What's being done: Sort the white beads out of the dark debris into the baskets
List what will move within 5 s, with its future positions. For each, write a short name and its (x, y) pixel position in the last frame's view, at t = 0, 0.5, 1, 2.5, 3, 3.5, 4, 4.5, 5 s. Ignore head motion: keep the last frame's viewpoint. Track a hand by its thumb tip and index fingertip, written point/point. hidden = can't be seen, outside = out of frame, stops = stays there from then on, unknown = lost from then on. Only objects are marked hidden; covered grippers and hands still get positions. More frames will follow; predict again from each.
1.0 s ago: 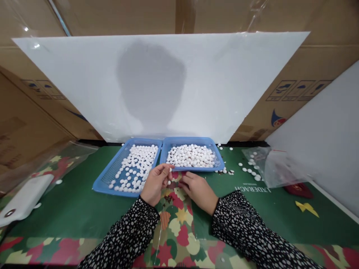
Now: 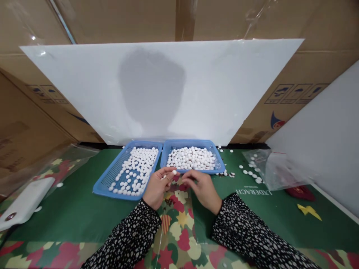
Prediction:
handful of white beads: (172, 174) (177, 179) (175, 179) (176, 185) (175, 183) (171, 178) stops
left hand: (176, 171)/(176, 171) (183, 178)/(180, 180) (182, 177)/(178, 179) (180, 174)/(176, 179) (177, 173)/(172, 179) (174, 168)/(170, 173) (161, 161)/(162, 176) (170, 186)/(170, 183) (175, 177)/(174, 179)
right hand: (183, 178)/(181, 181) (185, 175)/(183, 175) (183, 178)/(180, 176) (184, 174)/(182, 175) (181, 179)/(177, 177) (176, 173)/(176, 172) (173, 190)/(167, 191) (175, 185)/(171, 185) (182, 186)/(178, 189)

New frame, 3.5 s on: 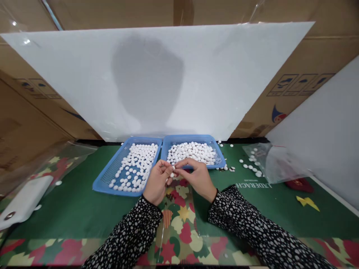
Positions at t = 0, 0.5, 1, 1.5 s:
left hand: (175, 164)/(170, 169) (161, 158)/(162, 172) (171, 182)/(171, 179) (175, 173)/(174, 175)
right hand: (177, 168)/(176, 168) (173, 186)/(168, 186) (175, 181)/(172, 180) (183, 181)/(178, 184)

